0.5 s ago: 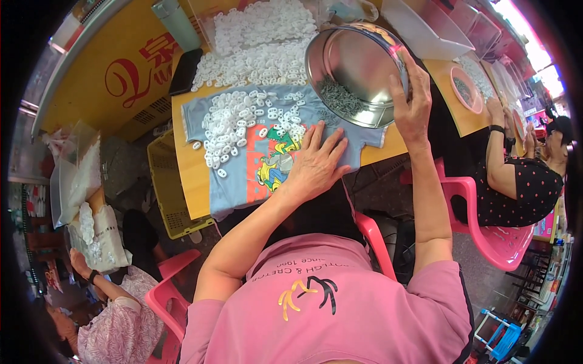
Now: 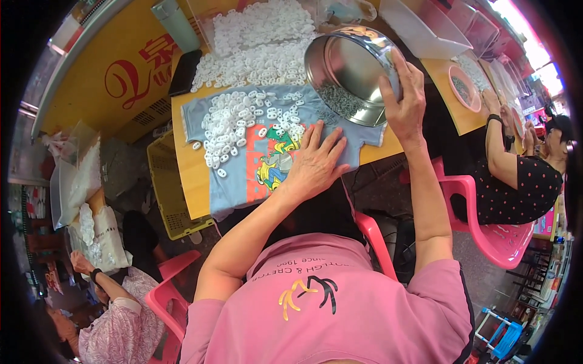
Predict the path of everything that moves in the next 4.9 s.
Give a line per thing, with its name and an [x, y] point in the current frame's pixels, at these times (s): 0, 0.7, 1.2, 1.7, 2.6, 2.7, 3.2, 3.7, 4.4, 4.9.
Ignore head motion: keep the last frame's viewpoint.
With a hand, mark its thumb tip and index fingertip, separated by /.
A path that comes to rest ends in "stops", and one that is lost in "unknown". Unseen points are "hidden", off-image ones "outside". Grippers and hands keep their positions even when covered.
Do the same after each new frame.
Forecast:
round metal tin: [353, 76] [358, 77] [389, 71] [394, 69] [378, 66] [377, 64] [375, 63] [373, 63] stops
right hand: [387, 78]/[397, 52] [391, 79]/[401, 53] [427, 78]/[421, 71] [423, 71]/[420, 68] [406, 78]/[409, 76] [404, 77]/[407, 75] [409, 79]/[407, 77] [409, 81]/[407, 80] [406, 77]/[405, 76] [405, 76]/[403, 75]

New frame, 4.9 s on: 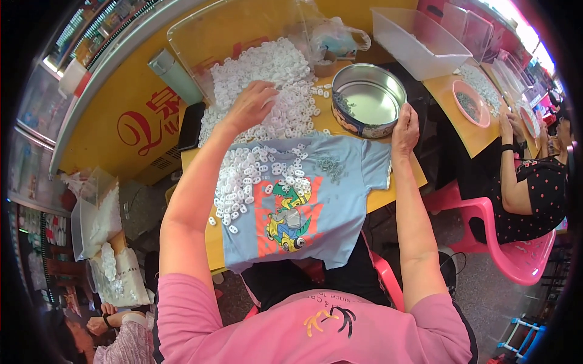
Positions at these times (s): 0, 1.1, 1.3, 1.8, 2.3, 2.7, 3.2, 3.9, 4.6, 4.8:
left hand: [271, 103]/[276, 93] [175, 224]/[163, 206] [179, 227]/[168, 211] [195, 239]/[187, 224] [197, 238]/[199, 237] [205, 232]/[204, 221] [264, 195]/[265, 188] [266, 191]/[267, 186] [237, 197]/[235, 189] [255, 205]/[253, 196]
right hand: [407, 106]/[406, 104] [429, 103]/[421, 100] [396, 100]/[394, 92] [328, 168]/[331, 163] [315, 180]/[318, 177] [304, 169]/[311, 166] [303, 170]/[305, 166] [292, 173]/[293, 169] [316, 160]/[313, 153] [345, 172]/[344, 166]

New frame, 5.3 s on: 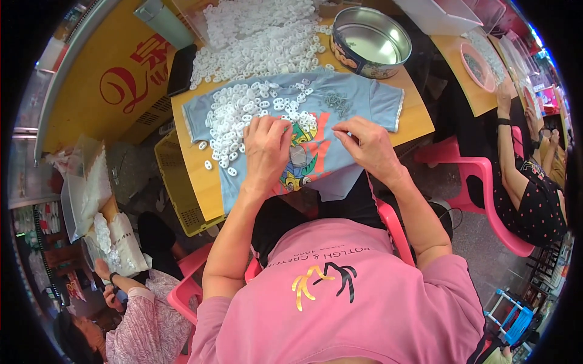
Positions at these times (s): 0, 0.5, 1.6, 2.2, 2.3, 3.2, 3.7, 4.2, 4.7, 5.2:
white oval plastic piece: hidden hidden [294, 143] [296, 165] [291, 162] [296, 151] [299, 142] [298, 141] [295, 141] [289, 136]
small metal spring clip: [334, 131] [354, 133] [298, 142] hidden hidden hidden hidden hidden hidden hidden
left hand: [289, 131]/[288, 125] [290, 125]/[287, 119] [294, 146]/[291, 141] [295, 167]/[295, 163] [290, 165]/[290, 161] [290, 153]/[292, 150] [293, 146]/[294, 140] [296, 146]/[297, 143] [295, 145]/[295, 144] [286, 138]/[288, 135]
right hand: [341, 135]/[341, 130] [359, 136]/[359, 131] [304, 146]/[302, 141] [325, 158]/[326, 154] [341, 145]/[341, 140] [339, 116]/[331, 106] [310, 129]/[303, 129] [309, 131]/[303, 133] [303, 136]/[300, 137] [303, 129]/[293, 126]

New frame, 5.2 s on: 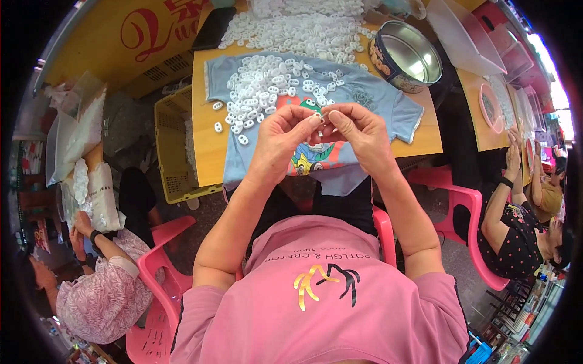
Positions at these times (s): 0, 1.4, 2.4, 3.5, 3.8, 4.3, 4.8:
white oval plastic piece: [318, 117] [324, 128] [324, 122] [323, 122] [321, 123] [324, 128] [316, 140]
left hand: [315, 118]/[316, 117] [323, 129]/[321, 130] [322, 124]/[322, 125] [323, 124]/[321, 124] [321, 126]/[322, 126] [321, 130]/[321, 134] [317, 144]/[316, 144]
right hand: [334, 114]/[323, 109] [334, 128]/[338, 123] [335, 121]/[332, 120] [333, 122]/[328, 120] [335, 122]/[332, 120] [335, 129]/[339, 123] [325, 141]/[326, 139]

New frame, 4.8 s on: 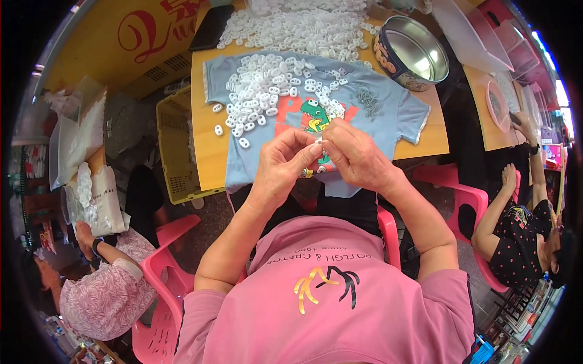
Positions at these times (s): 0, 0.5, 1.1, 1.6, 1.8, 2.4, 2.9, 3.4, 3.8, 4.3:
white oval plastic piece: [319, 143] [278, 136] [291, 130] [319, 109] [320, 108] [319, 100] [317, 101] [316, 108] [316, 109] [316, 113]
left hand: [319, 147]/[318, 147] [278, 140]/[281, 140] [290, 133]/[290, 133] [319, 111]/[320, 110] [320, 111]/[321, 110] [319, 105]/[317, 102] [319, 106]/[321, 102] [316, 110]/[317, 110] [316, 113]/[316, 113] [317, 118]/[314, 119]
right hand: [327, 145]/[329, 142] [335, 100]/[336, 94] [335, 97]/[336, 89] [336, 95]/[331, 90] [333, 97]/[334, 91] [335, 90]/[336, 87] [334, 96]/[324, 88] [343, 97]/[334, 84] [342, 106]/[334, 94] [338, 109]/[333, 97]

